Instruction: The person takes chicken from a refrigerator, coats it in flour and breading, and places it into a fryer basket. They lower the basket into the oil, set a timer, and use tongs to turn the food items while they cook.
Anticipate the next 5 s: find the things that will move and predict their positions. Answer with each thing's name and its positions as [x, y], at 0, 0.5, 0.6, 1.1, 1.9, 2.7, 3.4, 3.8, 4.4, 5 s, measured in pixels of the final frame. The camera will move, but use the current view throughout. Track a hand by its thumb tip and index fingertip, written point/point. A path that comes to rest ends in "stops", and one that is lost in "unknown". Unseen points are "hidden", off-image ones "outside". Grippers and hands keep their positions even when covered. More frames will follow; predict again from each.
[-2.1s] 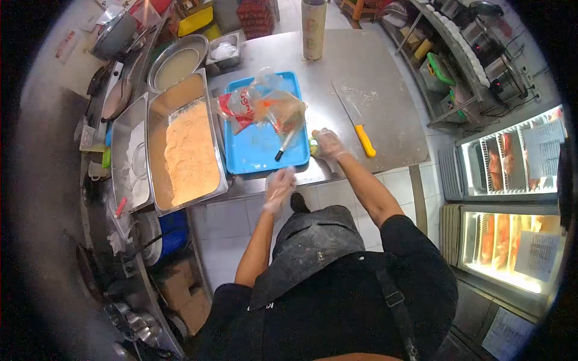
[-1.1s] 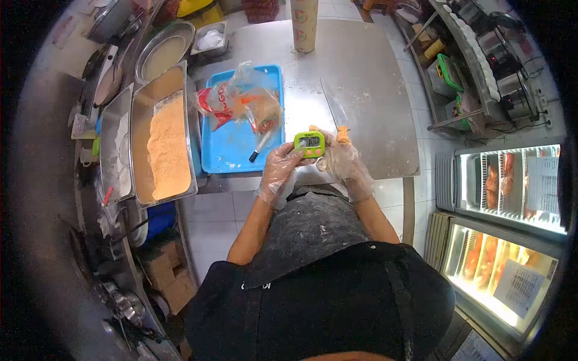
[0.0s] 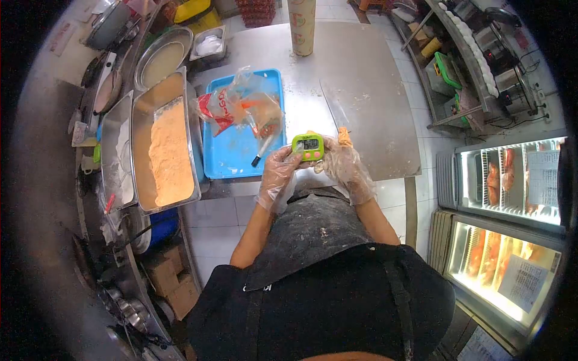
green digital timer: [308, 147] [307, 148] [306, 148] [300, 152] [294, 167] hidden hidden hidden hidden hidden
left hand: [304, 155]/[306, 148] [302, 155]/[303, 147] [302, 156]/[303, 148] [295, 158]/[299, 151] [287, 172]/[292, 166] [309, 307]/[308, 305] outside/[266, 360] outside outside outside
right hand: [346, 131]/[313, 136] [340, 129]/[309, 138] [335, 132]/[310, 141] [320, 147]/[310, 149] [305, 153]/[303, 159] [223, 182]/[215, 174] outside/[243, 355] outside outside outside

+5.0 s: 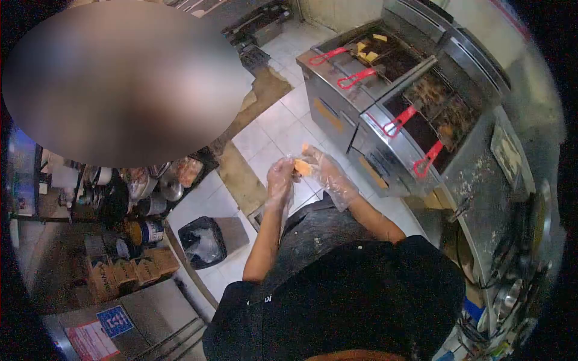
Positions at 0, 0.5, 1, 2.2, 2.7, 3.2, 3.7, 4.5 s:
red-handled fryer basket with yellow food pieces: [363, 47] [363, 47] [363, 47] [367, 35] [369, 40] [369, 34] [371, 32] [368, 38]
left hand: [294, 160]/[301, 163] [299, 94]/[304, 102] [310, 49]/[312, 57] [336, 45]/[337, 58] [335, 55]/[333, 59] [331, 51]/[331, 56] [333, 47]/[330, 54] [336, 54]/[332, 61]
right hand: [311, 168]/[308, 152] [328, 109]/[329, 105] [374, 57]/[361, 60] [365, 61]/[356, 65] [362, 69]/[355, 70] stops

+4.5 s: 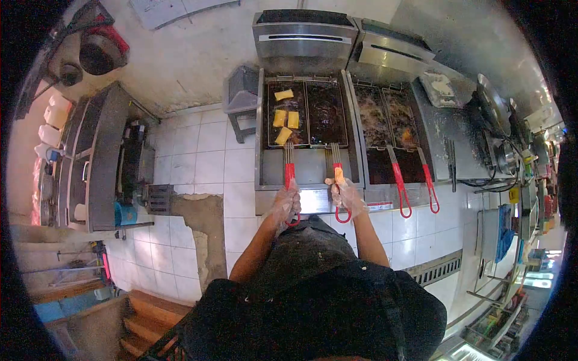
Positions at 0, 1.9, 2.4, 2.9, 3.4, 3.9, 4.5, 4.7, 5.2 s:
black tongs: [451, 162] [449, 164] [450, 129] [316, 133] [310, 133] [305, 134] [299, 132] [299, 136] [304, 125]
red-handled fryer basket with yellow food pieces: [287, 118] [299, 114] [291, 119] [285, 124] stops
right hand: [339, 177]/[330, 183] [448, 183]/[451, 181] [453, 142]/[455, 132] [335, 134]/[339, 127] [326, 133]/[332, 129] [322, 140]/[328, 132] [316, 141]/[318, 137] [316, 141]/[323, 139] [322, 132]/[326, 128]

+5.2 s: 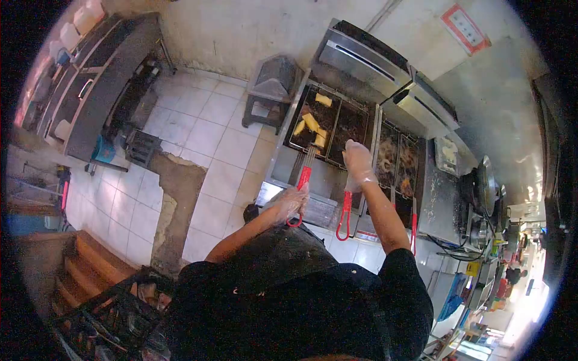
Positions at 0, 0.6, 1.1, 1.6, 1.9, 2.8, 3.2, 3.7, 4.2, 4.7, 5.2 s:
black tongs: [334, 138] [330, 133] [325, 132] [327, 129] [328, 121] [344, 125] [334, 108] [339, 117] [339, 132] [320, 136] [328, 137]
right hand: [349, 152]/[354, 150] [345, 150]/[348, 153] [332, 147]/[337, 147] [338, 142]/[340, 143] [339, 132]/[340, 132] [356, 134]/[361, 133] [350, 117]/[352, 119] [353, 125]/[359, 128] [354, 143]/[359, 137] [325, 147]/[328, 148] [340, 145]/[348, 146]

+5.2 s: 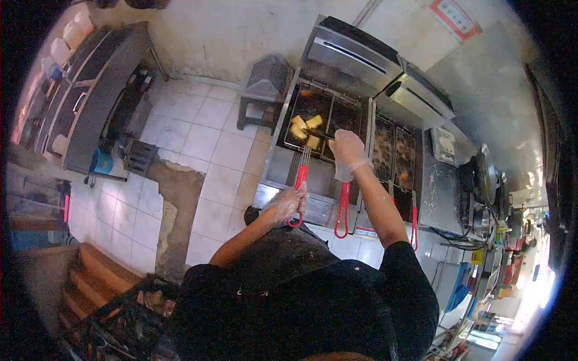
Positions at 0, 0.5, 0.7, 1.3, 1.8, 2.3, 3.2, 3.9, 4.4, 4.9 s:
black tongs: [321, 134] [321, 134] [321, 136] [331, 137] [340, 170] [443, 204] [428, 213] stops
red-handled fryer basket with fried chicken: [384, 152] [384, 152] [384, 152] [384, 152] [384, 152] [384, 152] [384, 152] [402, 152] [412, 150] [421, 138]
red-handled fryer basket with fried chicken: [406, 161] [406, 161] [406, 161] [406, 161] [406, 161] [406, 161] [408, 164] [423, 164] [438, 161] [446, 158]
left hand: [305, 187]/[306, 197] [305, 189]/[306, 197] [306, 187]/[307, 197] [305, 190]/[307, 198] [306, 186]/[305, 198] [313, 188]/[312, 198] [381, 219]/[375, 221] [425, 226]/[421, 227] [438, 233]/[434, 233] [451, 224]/[445, 227]
right hand: [334, 142]/[342, 142] [334, 146]/[339, 146] [332, 146]/[337, 145] [342, 152]/[349, 152] [350, 183]/[356, 182] [440, 217]/[442, 219] [417, 232]/[413, 230] [440, 228]/[434, 228] [455, 230]/[449, 230] [470, 224]/[463, 222]

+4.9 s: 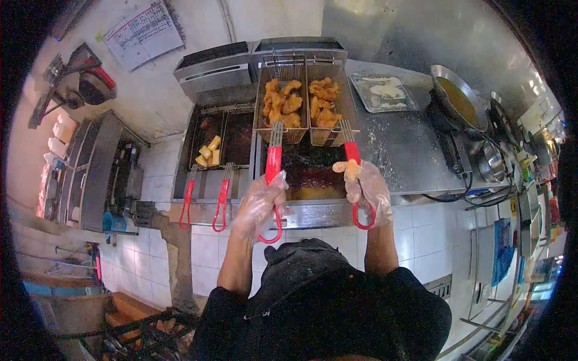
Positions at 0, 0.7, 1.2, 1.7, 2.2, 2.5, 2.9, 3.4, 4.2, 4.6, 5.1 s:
red-handled fryer basket with fried chicken: [282, 103] [284, 113] stops
left hand: [286, 180]/[288, 186] [289, 180]/[294, 186] [229, 220]/[250, 210] [187, 231]/[204, 211] [158, 220]/[167, 210] [177, 211]/[186, 212] [163, 206]/[172, 208] [173, 244]/[178, 249] [185, 222]/[189, 227] [175, 231]/[179, 236] [176, 233]/[183, 236]
right hand: [358, 166]/[345, 169] [355, 171]/[341, 175] [310, 227]/[302, 231] [215, 247]/[219, 241] [211, 234]/[217, 232] [212, 208]/[218, 205] [186, 199]/[187, 200] [179, 192]/[182, 197] [173, 197]/[175, 199] stops

